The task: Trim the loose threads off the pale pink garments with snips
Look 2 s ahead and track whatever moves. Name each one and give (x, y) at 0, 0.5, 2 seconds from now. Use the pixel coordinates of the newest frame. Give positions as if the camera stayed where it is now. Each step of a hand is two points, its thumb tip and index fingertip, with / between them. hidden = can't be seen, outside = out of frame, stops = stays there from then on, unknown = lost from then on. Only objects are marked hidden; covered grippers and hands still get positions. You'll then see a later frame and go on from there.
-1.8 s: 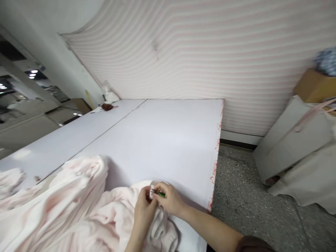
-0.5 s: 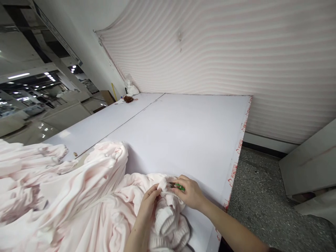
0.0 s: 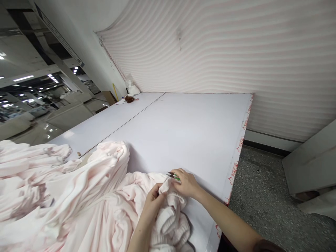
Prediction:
green thread snips: (174, 176) (176, 191) (169, 193)
bunch of pale pink garments: (110, 203) (110, 205) (103, 226)
left hand: (168, 191)/(167, 190) (157, 192)/(157, 187) (156, 201)/(156, 193)
right hand: (175, 181)/(171, 176) (174, 194)/(170, 190) (163, 197)/(159, 194)

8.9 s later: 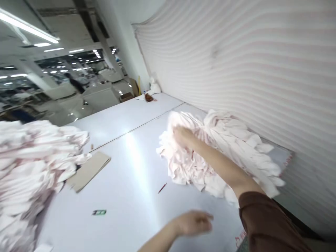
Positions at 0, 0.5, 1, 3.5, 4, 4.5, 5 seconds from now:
green thread snips: (99, 212) (99, 212) (99, 212) hidden (60, 216) outside hidden
bunch of pale pink garments: (215, 154) (203, 138) (203, 138) (203, 138) hidden hidden hidden
brown cardboard sheets: (90, 171) (90, 171) (90, 171) (52, 210) (50, 213) (50, 213) hidden
small dark red pencil: (162, 188) hidden hidden (58, 202) (58, 202) (58, 202) hidden
right hand: (173, 138)/(171, 136) (146, 187)/(143, 191) unknown

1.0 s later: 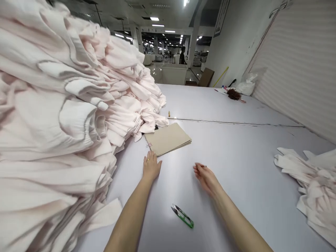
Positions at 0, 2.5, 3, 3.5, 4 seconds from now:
green thread snips: (183, 216) hidden (154, 185) (89, 211) hidden
brown cardboard sheets: (168, 139) (135, 160) (134, 163) (134, 163) hidden
left hand: (160, 162)/(157, 155) (122, 170)/(124, 166) unknown

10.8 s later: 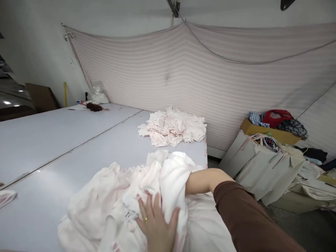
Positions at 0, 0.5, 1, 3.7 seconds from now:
bundle of printed pale pink garments: (147, 203) (153, 196) (161, 199) hidden

